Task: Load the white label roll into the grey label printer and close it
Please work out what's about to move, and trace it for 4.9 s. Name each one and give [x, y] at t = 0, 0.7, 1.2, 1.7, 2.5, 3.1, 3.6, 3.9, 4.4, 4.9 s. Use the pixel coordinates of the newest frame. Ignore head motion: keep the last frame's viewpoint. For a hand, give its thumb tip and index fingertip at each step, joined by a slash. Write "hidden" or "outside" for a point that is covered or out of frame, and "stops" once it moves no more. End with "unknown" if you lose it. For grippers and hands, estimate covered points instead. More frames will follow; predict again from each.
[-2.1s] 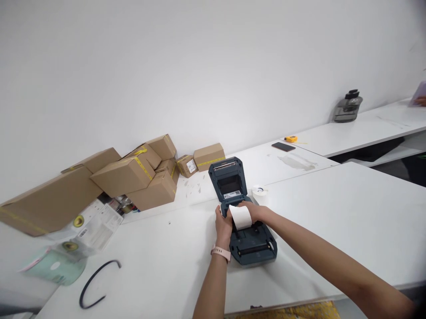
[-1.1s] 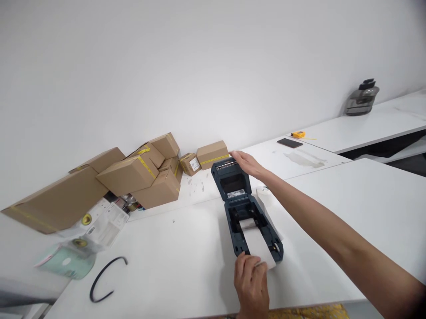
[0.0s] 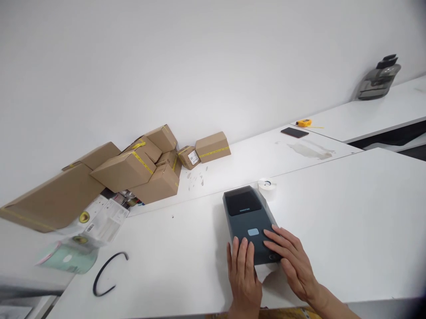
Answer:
dark grey label printer: [250, 225] [250, 226] [250, 225] [250, 224] [245, 217] [247, 215] [247, 215] [248, 216] stops
small narrow white paper roll: hidden hidden hidden hidden [248, 223] [251, 224] [278, 210] [285, 212] stops
large wide white label roll: [268, 189] [268, 189] [268, 189] [268, 189] [268, 189] [268, 189] [268, 189] [268, 189] [267, 190] [253, 206]
right hand: [283, 258]/[266, 244] [283, 258]/[273, 234] [266, 248]/[255, 234] [275, 249]/[265, 226] [245, 162]/[244, 151] [246, 220]/[246, 221] [280, 215]/[265, 202] [288, 214]/[280, 207] [267, 195]/[263, 183] [265, 216]/[251, 203]

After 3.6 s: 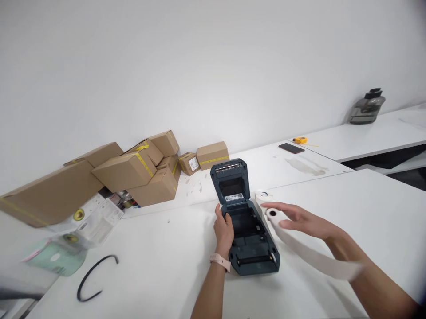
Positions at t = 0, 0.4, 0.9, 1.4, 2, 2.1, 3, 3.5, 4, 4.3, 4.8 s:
dark grey label printer: [244, 223] [245, 224] [245, 225] [244, 227] [241, 224] [241, 224] [244, 229] [246, 232] stops
large wide white label roll: [264, 199] [264, 199] [264, 200] [251, 212] [241, 222] stops
left hand: [226, 214]/[220, 204] [227, 213]/[221, 205] [227, 214]/[220, 205] [227, 213]/[220, 205] [226, 214]/[221, 207] [226, 214]/[223, 207] [229, 276]/[234, 280] [262, 285]/[266, 294] [234, 257]/[223, 249] [238, 250]/[225, 241] [242, 277]/[236, 271]
right hand: [276, 223]/[262, 210] [283, 224]/[276, 218] [264, 205]/[260, 194] [262, 223]/[248, 211] [245, 236]/[235, 219] [244, 236]/[233, 220] [245, 179]/[238, 182] [261, 241]/[251, 236] [263, 242]/[269, 220] [265, 244]/[269, 220] [267, 253]/[255, 236]

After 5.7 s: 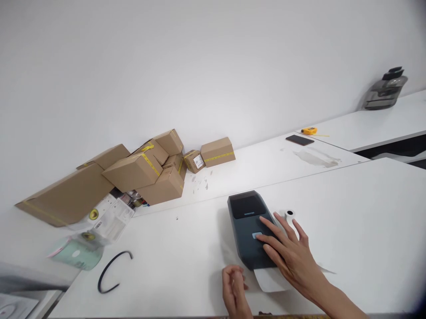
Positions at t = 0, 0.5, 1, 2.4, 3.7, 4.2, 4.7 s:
dark grey label printer: [254, 229] [255, 229] [252, 223] [251, 219] [253, 221] [251, 219] [252, 225]
small narrow white paper roll: [290, 216] [290, 216] hidden hidden hidden [253, 229] [253, 229]
large wide white label roll: [250, 221] [250, 221] [250, 221] [279, 186] [273, 196] stops
left hand: [237, 270]/[243, 272] [231, 247]/[228, 233] [228, 205]/[225, 201] [233, 209]/[223, 202] [234, 210]/[226, 203] [238, 210]/[227, 203] [236, 220]/[231, 206]
right hand: [267, 247]/[255, 239] [280, 248]/[270, 226] [244, 175]/[239, 164] [286, 189]/[265, 174] unknown

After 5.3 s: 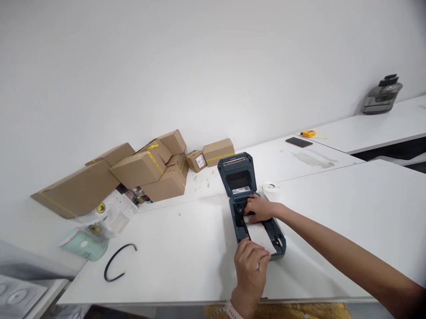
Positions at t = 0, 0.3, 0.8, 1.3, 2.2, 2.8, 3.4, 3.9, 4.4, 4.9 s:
dark grey label printer: [250, 212] [250, 212] [253, 212] [252, 221] [255, 219] [254, 221] [255, 217] [253, 213] stops
left hand: [263, 250]/[268, 255] [262, 261]/[271, 263] [260, 267]/[269, 263] [262, 266]/[261, 255] [255, 260]/[266, 269] [252, 260]/[257, 273] [225, 227]/[223, 216] [243, 208]/[226, 191] stops
right hand: [251, 222]/[245, 219] [243, 203]/[242, 205] [251, 174]/[244, 174] [276, 246]/[265, 235] [292, 266]/[285, 242] [264, 235]/[255, 225] [280, 227]/[273, 206] [253, 166]/[247, 159] [242, 149]/[240, 155] [251, 152]/[248, 151]

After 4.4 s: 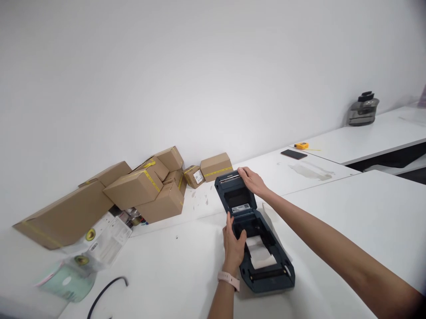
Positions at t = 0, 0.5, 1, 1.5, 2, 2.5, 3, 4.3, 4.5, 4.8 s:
small narrow white paper roll: [254, 242] [254, 242] [259, 250] [258, 243] [302, 234] [301, 240] stops
large wide white label roll: [272, 209] [272, 209] [272, 209] [272, 209] [272, 209] [273, 208] hidden [252, 237] stops
left hand: [243, 231]/[228, 214] [242, 231]/[228, 213] [242, 231]/[226, 211] [240, 230]/[222, 212] [241, 228]/[224, 213] [240, 229]/[225, 212] [238, 231]/[230, 213] [238, 230]/[233, 217] [238, 230]/[239, 222] [238, 230]/[239, 223]
right hand: [239, 168]/[237, 173] [247, 171]/[245, 169] [254, 243]/[252, 244] [253, 246]/[253, 241] [305, 236]/[297, 229] [279, 216]/[275, 200] unknown

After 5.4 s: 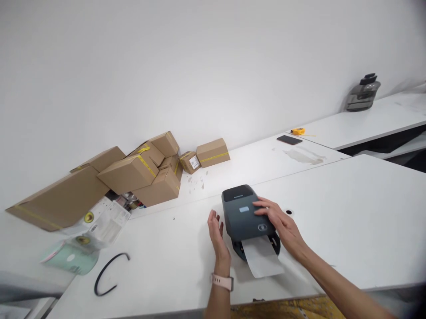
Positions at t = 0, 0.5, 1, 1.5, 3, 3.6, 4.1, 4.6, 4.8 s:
left hand: [215, 219]/[213, 211] [236, 233]/[222, 225] [236, 234]/[226, 225] [237, 234]/[226, 228] [229, 255]/[230, 251] [230, 245]/[223, 235] [221, 235]/[221, 221] [227, 202]/[224, 197] [230, 206]/[227, 200]
right hand: [267, 212]/[255, 215] [269, 231]/[269, 217] [269, 234]/[268, 220] [269, 231]/[271, 218] [256, 242]/[250, 234] [278, 244]/[272, 222] [276, 226]/[267, 206] [234, 154]/[231, 152] [231, 151]/[230, 151]

